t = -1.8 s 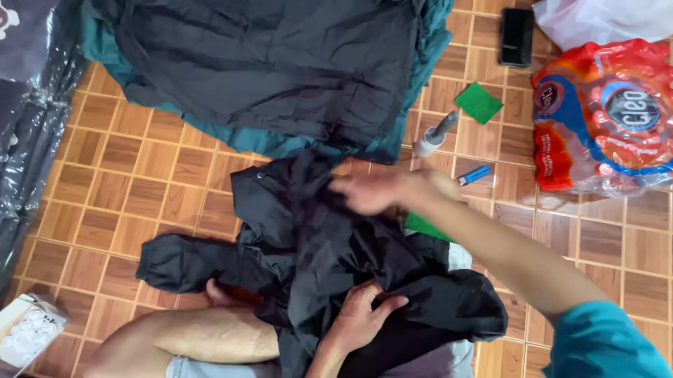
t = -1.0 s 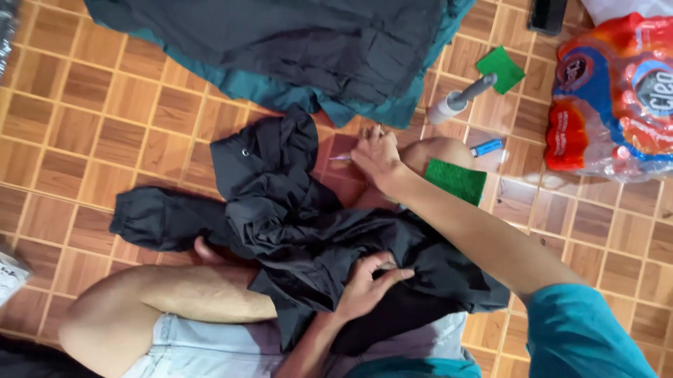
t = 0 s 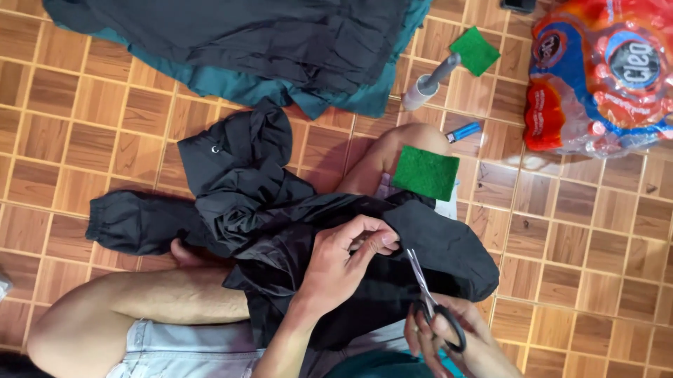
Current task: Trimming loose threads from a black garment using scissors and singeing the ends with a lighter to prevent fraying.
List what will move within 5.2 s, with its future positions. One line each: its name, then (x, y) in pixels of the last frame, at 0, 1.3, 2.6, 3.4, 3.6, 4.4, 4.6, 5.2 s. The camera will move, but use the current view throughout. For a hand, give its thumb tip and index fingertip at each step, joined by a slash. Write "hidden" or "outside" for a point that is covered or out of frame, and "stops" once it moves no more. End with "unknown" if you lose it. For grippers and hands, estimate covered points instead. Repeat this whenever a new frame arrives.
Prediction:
black-handled scissors: (428, 299) (414, 286) (483, 314) (534, 236) (528, 237) (547, 246) (585, 253) (452, 247)
left hand: (387, 238)/(388, 237) (384, 239)/(387, 237) (421, 276)/(421, 273) (389, 255)/(385, 245) (370, 248)/(367, 236) (367, 244)/(368, 231) (370, 248)/(377, 241) (379, 251)/(364, 246)
right hand: (438, 318)/(427, 334) (412, 295)/(409, 308) (433, 292)/(465, 300) (520, 222)/(534, 236) (513, 241)/(526, 247) (532, 241)/(544, 247) (534, 240)/(540, 239) (428, 251)/(453, 255)

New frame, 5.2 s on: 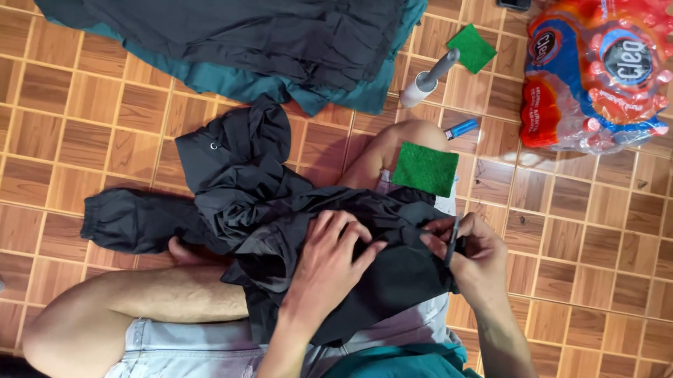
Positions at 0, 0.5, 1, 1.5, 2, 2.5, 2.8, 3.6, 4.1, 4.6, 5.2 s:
black jacket: (294, 223) (303, 221) (309, 236) (301, 231) (300, 229) (298, 229) (298, 222) stops
black-handled scissors: (453, 239) (471, 221) (479, 210) (478, 211) (458, 267) (410, 243) (444, 248) (450, 247) (451, 247) (454, 260) (464, 244)
left hand: (381, 243)/(366, 239) (327, 254)/(308, 252) (275, 217)/(298, 207) (268, 223)/(277, 205) (324, 290)/(333, 272) (346, 310)/(354, 288) (340, 296)/(330, 280) (312, 276)/(308, 277) (305, 278)/(309, 278) (306, 278)/(304, 269) (297, 282)/(300, 278)
right hand: (429, 243)/(454, 247) (438, 236)/(448, 223) (438, 222)/(459, 226) (443, 229)/(460, 222) (428, 273)/(448, 270) (411, 261)/(426, 265) (411, 263)/(425, 261) (423, 256)/(428, 243) (422, 259)/(426, 245) (418, 271)/(430, 262) (428, 251)/(434, 238)

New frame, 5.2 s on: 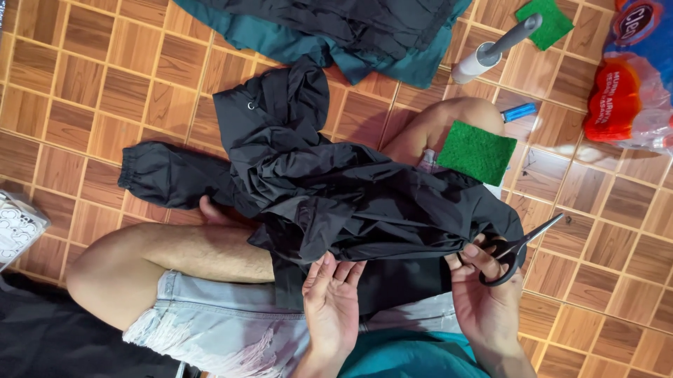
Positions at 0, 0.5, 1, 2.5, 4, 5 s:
black jacket: (336, 200) (332, 198) (337, 201) (346, 203) (324, 219) (332, 209)
black-handled scissors: (515, 248) (505, 250) (494, 263) (489, 246) (398, 175) (396, 216)
left hand: (328, 260)/(332, 257) (341, 368)/(340, 368) unknown
right hand: (472, 250)/(481, 236) (478, 295)/(495, 287) (474, 263)/(507, 274) (479, 256)/(501, 262) (381, 206)/(382, 181) (373, 228)/(415, 228)

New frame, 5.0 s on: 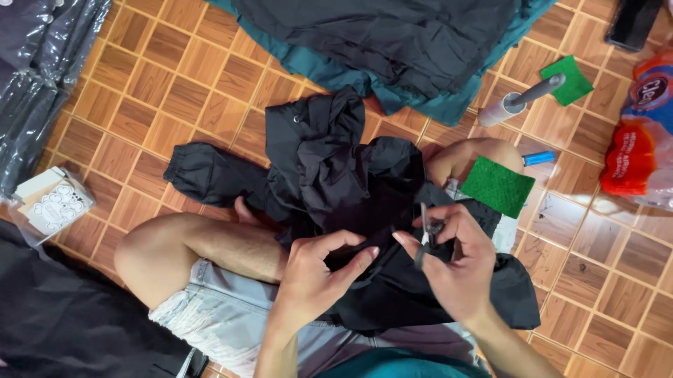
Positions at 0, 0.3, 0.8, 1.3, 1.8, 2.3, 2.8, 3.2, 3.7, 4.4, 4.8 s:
black-handled scissors: (425, 234) (425, 220) (449, 220) (450, 221) (451, 225) (446, 228) (438, 226) (518, 208) (570, 191) (534, 207) (534, 207)
left hand: (369, 254)/(361, 244) (365, 253)/(357, 258) (352, 247)/(346, 254) (361, 257)/(366, 247) (370, 239)/(370, 243) (358, 235)/(359, 243) (360, 223)/(358, 231) (348, 228)/(349, 234) stops
right hand: (402, 243)/(442, 246) (408, 235)/(440, 240) (416, 240)/(432, 223) (417, 241)/(426, 220) (416, 245)/(429, 223) (412, 248)/(430, 229) (400, 240)/(422, 235) (490, 225)/(525, 236) (558, 205)/(575, 214) (553, 189)/(553, 203) (515, 212)/(537, 219)

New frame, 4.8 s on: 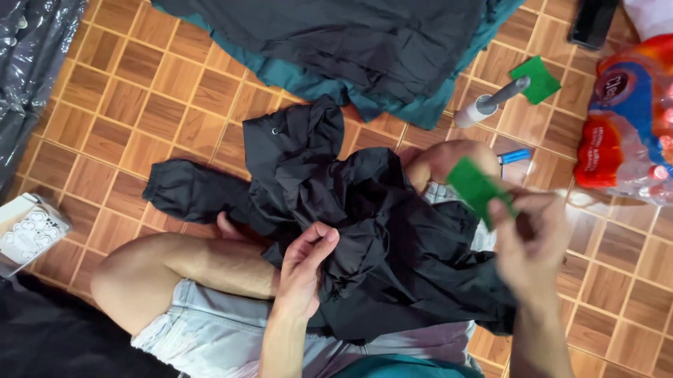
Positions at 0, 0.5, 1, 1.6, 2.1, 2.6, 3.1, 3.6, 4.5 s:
green scouring pad: (480, 192) (449, 195) (430, 207) (336, 283) (392, 268) (447, 253) (321, 304) (408, 242) (471, 186)
left hand: (335, 239)/(335, 241) (332, 240)/(333, 245) (338, 244)/(340, 249) (336, 246)/(337, 251) (321, 243)/(322, 246) (312, 252)/(332, 246) (304, 259)/(337, 244) (312, 270)/(345, 242) (309, 244)/(299, 227)
right hand: (490, 209)/(511, 215) (448, 228)/(431, 199) (439, 239)/(441, 209) (363, 316)/(350, 308) outside (447, 256)/(446, 235) (346, 335)/(328, 322) (377, 246)/(368, 203) (444, 173)/(448, 158)

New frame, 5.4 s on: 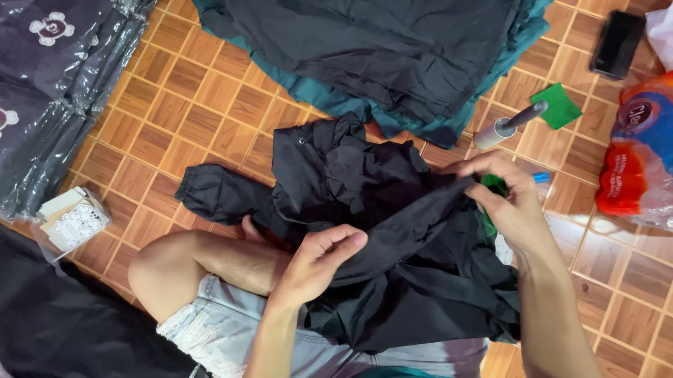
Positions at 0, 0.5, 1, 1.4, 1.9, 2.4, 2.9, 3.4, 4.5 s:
black jacket: (373, 233) (365, 232) (367, 234) (368, 235) (357, 236) (347, 238) (359, 245) (361, 240) (376, 232)
green scouring pad: (492, 202) (467, 212) (305, 365) (352, 309) (409, 241) (434, 232) (497, 224) (464, 263) (434, 292)
left hand: (361, 241)/(365, 243) (345, 240)/(357, 238) (341, 238)/(351, 233) (337, 223)/(345, 220) (300, 282)/(290, 244) (294, 269)/(303, 265) (317, 284)/(318, 269) (324, 258)/(328, 268) (380, 297)/(373, 278)
right hand: (468, 190)/(468, 173) (476, 218)/(485, 198) outside/(316, 364) outside (375, 244)/(378, 199) (404, 207)/(408, 199) (468, 196)/(470, 188) (428, 248)/(430, 220) (400, 277)/(399, 270)

